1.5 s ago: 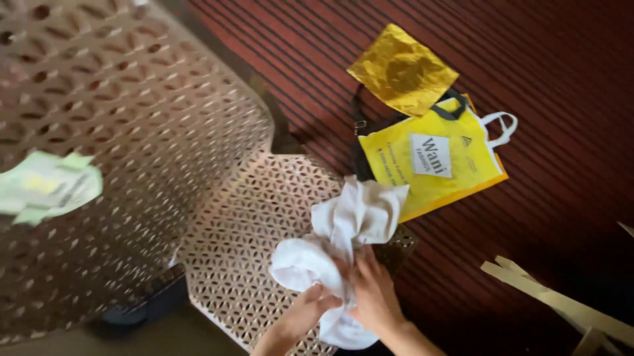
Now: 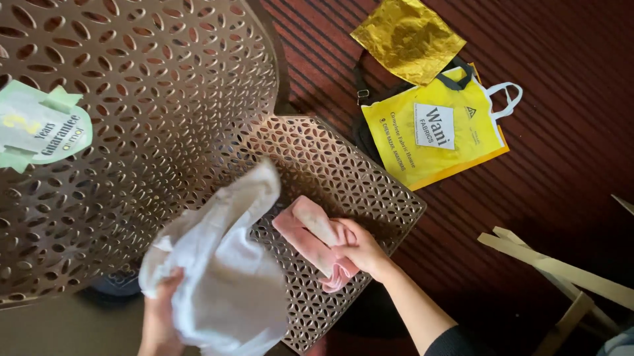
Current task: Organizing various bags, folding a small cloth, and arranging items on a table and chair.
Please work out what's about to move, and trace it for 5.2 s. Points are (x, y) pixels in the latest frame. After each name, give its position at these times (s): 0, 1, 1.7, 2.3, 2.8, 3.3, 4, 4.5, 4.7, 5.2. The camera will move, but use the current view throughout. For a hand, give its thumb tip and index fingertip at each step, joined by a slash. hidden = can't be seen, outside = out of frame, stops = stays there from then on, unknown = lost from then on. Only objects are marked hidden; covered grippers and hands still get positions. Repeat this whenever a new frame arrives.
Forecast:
white cloth: (220, 272) (207, 236) (207, 236) hidden hidden hidden hidden hidden hidden hidden
small pink cloth wrapping small items: (315, 240) (339, 256) outside hidden outside outside outside outside outside outside
left hand: (181, 271)/(180, 243) (314, 230)/(314, 234) (433, 255)/(459, 257) unknown
right hand: (334, 253)/(331, 224) (356, 270)/(350, 240) outside/(472, 319) unknown

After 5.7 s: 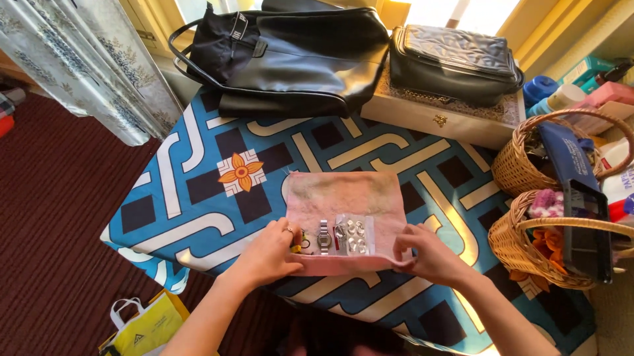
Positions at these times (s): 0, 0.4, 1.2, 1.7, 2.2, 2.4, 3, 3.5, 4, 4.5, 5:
small pink cloth wrapping small items: (344, 222) (347, 232) (345, 221) (345, 217) (342, 219) (346, 217) (348, 220) (353, 238) stops
left hand: (302, 270)/(296, 244) (304, 241)/(296, 230) (304, 294)/(306, 267) (308, 237)/(297, 237) (345, 274)/(346, 242) (344, 268)/(349, 237) (312, 193)/(316, 179) (311, 224)/(307, 228) (300, 257)/(310, 247) (317, 239)/(317, 244) (323, 262)/(315, 246)
right hand: (394, 266)/(398, 259) (414, 288)/(408, 291) (401, 271)/(410, 268) (385, 236)/(400, 236) (392, 237)/(408, 215) (395, 197)/(397, 183) (383, 186)/(380, 177) (403, 232)/(400, 224) (400, 257)/(389, 242) (393, 239)/(376, 238) (380, 259)/(378, 248)

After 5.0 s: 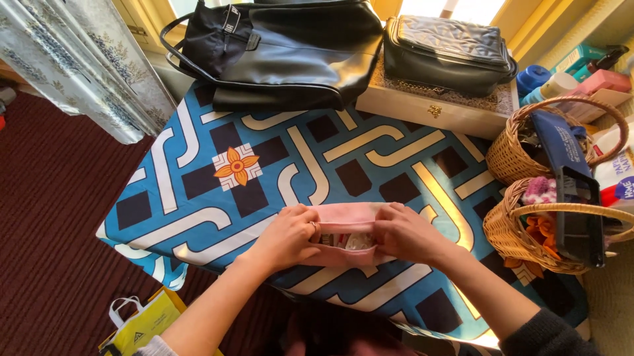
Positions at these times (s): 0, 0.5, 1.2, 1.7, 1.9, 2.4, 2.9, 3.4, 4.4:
small pink cloth wrapping small items: (346, 233) (347, 224) (345, 224) (342, 226) (342, 227) (341, 228) (340, 226) (340, 215) (345, 221)
left hand: (318, 255)/(309, 239) (319, 225)/(311, 221) (314, 224)/(316, 226) (314, 227)/(309, 231) (315, 230)/(309, 230) (300, 249)/(301, 241) (311, 229)/(282, 220) (345, 230)/(340, 215) (364, 253)/(347, 213)
right hand: (374, 250)/(372, 239) (377, 223)/(375, 216) (380, 219)/(375, 216) (379, 227)/(366, 219) (376, 224)/(363, 222) (377, 245)/(381, 242) (369, 228)/(398, 208) (340, 227)/(345, 209) (351, 227)/(368, 205)

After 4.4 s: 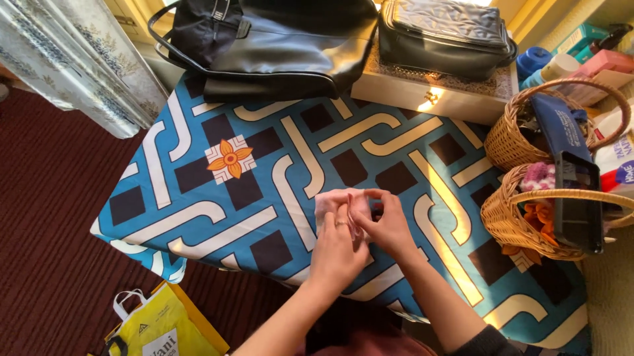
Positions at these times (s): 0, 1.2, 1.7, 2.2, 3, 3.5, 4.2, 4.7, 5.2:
small pink cloth wrapping small items: (343, 210) (358, 232) (479, 283) (522, 261) (508, 265) (520, 258) (516, 260) (514, 260) (555, 268)
left hand: (362, 241)/(344, 201) (360, 232)/(364, 238) (493, 270)/(480, 272) (538, 260)/(517, 241) (530, 276)/(520, 271) (523, 263)/(511, 243) (527, 274)/(522, 250) (524, 272)/(520, 246) (458, 256)/(477, 246)
right hand: (349, 215)/(366, 193) (375, 224)/(378, 198) (522, 283)/(514, 279) (572, 247)/(569, 254) (536, 253)/(570, 242) (562, 255)/(584, 237) (530, 275)/(560, 242) (533, 278)/(562, 247) (548, 300)/(573, 272)

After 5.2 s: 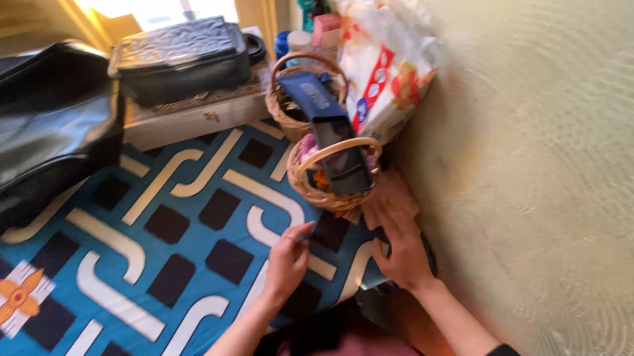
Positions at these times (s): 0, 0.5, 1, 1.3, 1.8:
left hand: (304, 243)/(313, 225) (149, 327)/(119, 304) outside outside outside
right hand: (378, 237)/(376, 206) (277, 268)/(283, 227) (115, 341)/(113, 291) outside outside

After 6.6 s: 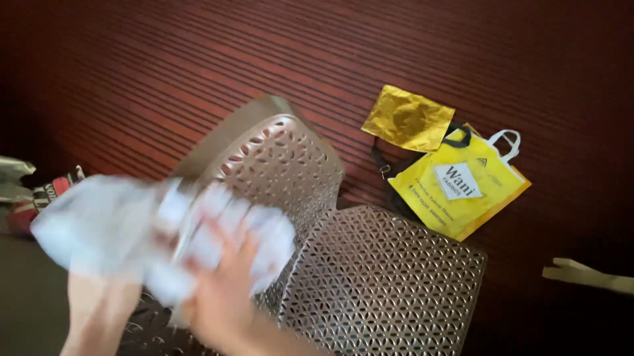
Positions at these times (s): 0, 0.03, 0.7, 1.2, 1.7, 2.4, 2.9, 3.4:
white cloth: (166, 235) (185, 205) (292, 104) (194, 224) outside outside outside (275, 323)
left hand: (131, 206)/(146, 218) (122, 203)/(147, 214) (100, 203)/(159, 215) (36, 201)/(158, 208) (162, 214)/(166, 217) outside outside (115, 286)/(110, 295)
right hand: (201, 252)/(212, 225) (231, 211)/(252, 195) (297, 116)/(302, 73) (203, 280)/(160, 258) (247, 328)/(246, 326) outside outside outside

